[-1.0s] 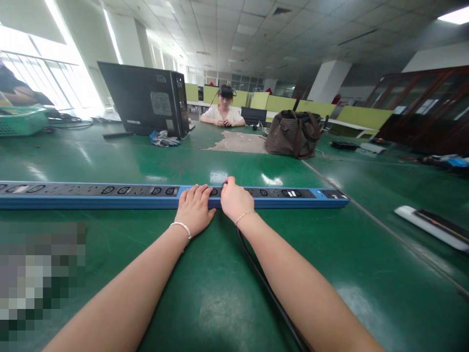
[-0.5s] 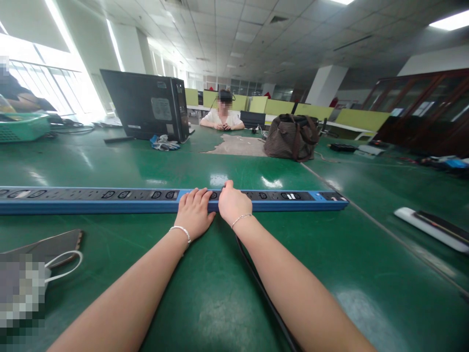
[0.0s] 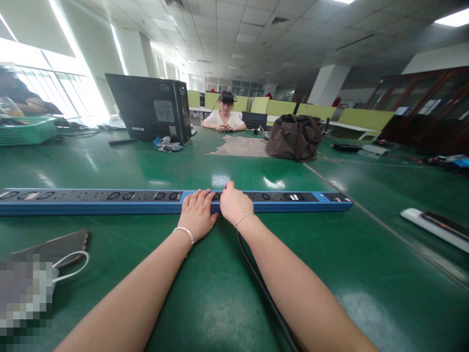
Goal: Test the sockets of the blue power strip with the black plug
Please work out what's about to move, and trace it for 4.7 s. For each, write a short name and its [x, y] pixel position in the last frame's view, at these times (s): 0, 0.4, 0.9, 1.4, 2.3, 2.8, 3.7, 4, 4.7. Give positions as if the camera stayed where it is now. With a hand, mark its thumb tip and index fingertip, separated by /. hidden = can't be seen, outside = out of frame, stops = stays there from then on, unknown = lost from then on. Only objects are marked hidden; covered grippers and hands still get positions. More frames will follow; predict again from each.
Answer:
left hand: [216, 212]/[214, 194] [216, 213]/[214, 194] [215, 213]/[214, 194] [216, 214]/[214, 194] [215, 214]/[214, 194] [216, 207]/[212, 191] [234, 194]/[231, 193] stops
right hand: [226, 191]/[227, 189] [228, 189]/[228, 188] [227, 189]/[228, 188] [231, 189]/[230, 188] [227, 192]/[228, 190] [266, 201]/[260, 198] [261, 201]/[253, 197] [260, 201]/[252, 197] [255, 202]/[252, 196]

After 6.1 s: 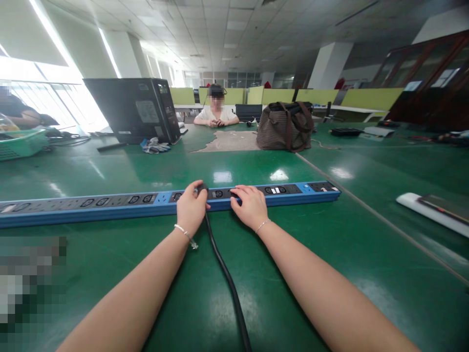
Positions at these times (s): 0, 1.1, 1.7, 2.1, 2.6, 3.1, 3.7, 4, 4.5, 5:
black plug with cord: [202, 189] [159, 190] [160, 194] [161, 196] [162, 196] [160, 196] [161, 196] [161, 196] [153, 185] [96, 187]
left hand: [202, 189]/[201, 181] [157, 191]/[160, 187] [164, 196]/[164, 191] [165, 196]/[164, 192] [166, 194]/[165, 194] [165, 194]/[164, 193] [166, 194]/[166, 192] [165, 193]/[165, 191] [152, 180]/[152, 176] [93, 184]/[97, 193]

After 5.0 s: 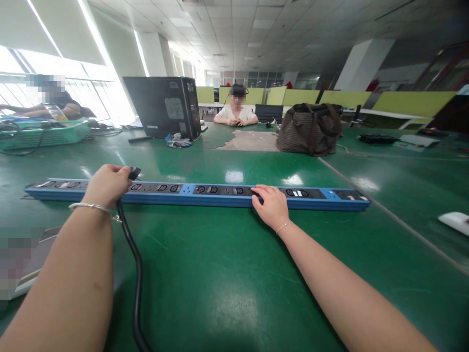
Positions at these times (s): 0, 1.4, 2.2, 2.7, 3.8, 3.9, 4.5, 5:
black plug with cord: [134, 173] [148, 186] [149, 185] [150, 186] [148, 186] [148, 186] [183, 179] [188, 184]
left hand: [133, 170]/[134, 178] [150, 182]/[145, 182] [151, 182]/[145, 183] [150, 182]/[144, 183] [152, 181]/[145, 183] [151, 181]/[143, 182] [182, 177]/[179, 178] [189, 180]/[183, 181]

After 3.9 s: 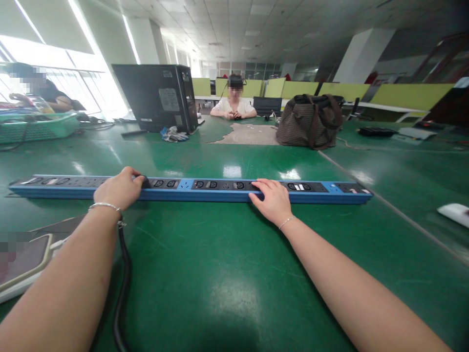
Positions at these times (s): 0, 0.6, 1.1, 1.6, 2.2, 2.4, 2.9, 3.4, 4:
black plug with cord: [144, 182] [180, 174] [185, 179] stops
left hand: [146, 176]/[138, 178] [179, 171]/[176, 173] [187, 175]/[181, 176] [186, 178]/[181, 179] [190, 179]/[182, 180] [188, 179]/[183, 179] [185, 176]/[178, 192] [185, 179]/[182, 190] [184, 180]/[183, 188]

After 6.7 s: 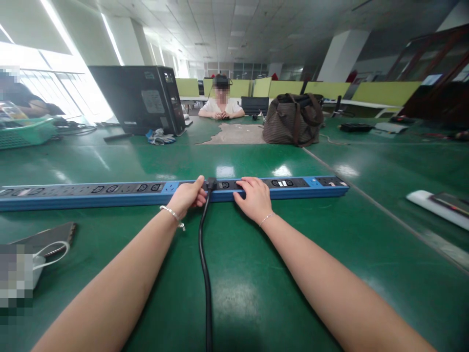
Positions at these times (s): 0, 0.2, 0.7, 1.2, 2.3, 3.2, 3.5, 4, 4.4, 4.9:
black plug with cord: [211, 184] [212, 183] [209, 186] [211, 185] [212, 183] [239, 160] [271, 175] [266, 180] stops
left hand: [204, 177]/[205, 194] [188, 174]/[186, 182] [205, 193]/[199, 178] [206, 193]/[200, 180] [205, 191]/[201, 181] [209, 194]/[202, 181] stops
right hand: [236, 192]/[236, 183] [229, 186]/[227, 192] [210, 181]/[203, 193] [210, 183]/[206, 193] [208, 184]/[204, 194] [244, 158]/[239, 166] [278, 171]/[275, 179] [273, 176]/[270, 184] [269, 179]/[267, 187] [268, 180]/[267, 189]

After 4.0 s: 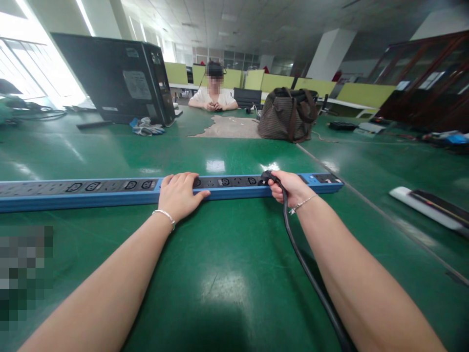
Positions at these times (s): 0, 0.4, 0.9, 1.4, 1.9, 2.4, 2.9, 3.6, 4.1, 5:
black plug with cord: [267, 177] [265, 178] [265, 179] [265, 179] [266, 179] [268, 171] [311, 156] [306, 175] [304, 175] [301, 177]
right hand: [274, 173]/[272, 181] [270, 176]/[269, 184] [269, 177]/[269, 186] [270, 176]/[269, 187] [269, 176]/[267, 189] [271, 169]/[269, 186] [318, 157]/[313, 168] [313, 173]/[314, 180] [312, 174]/[312, 181] [309, 175]/[309, 185]

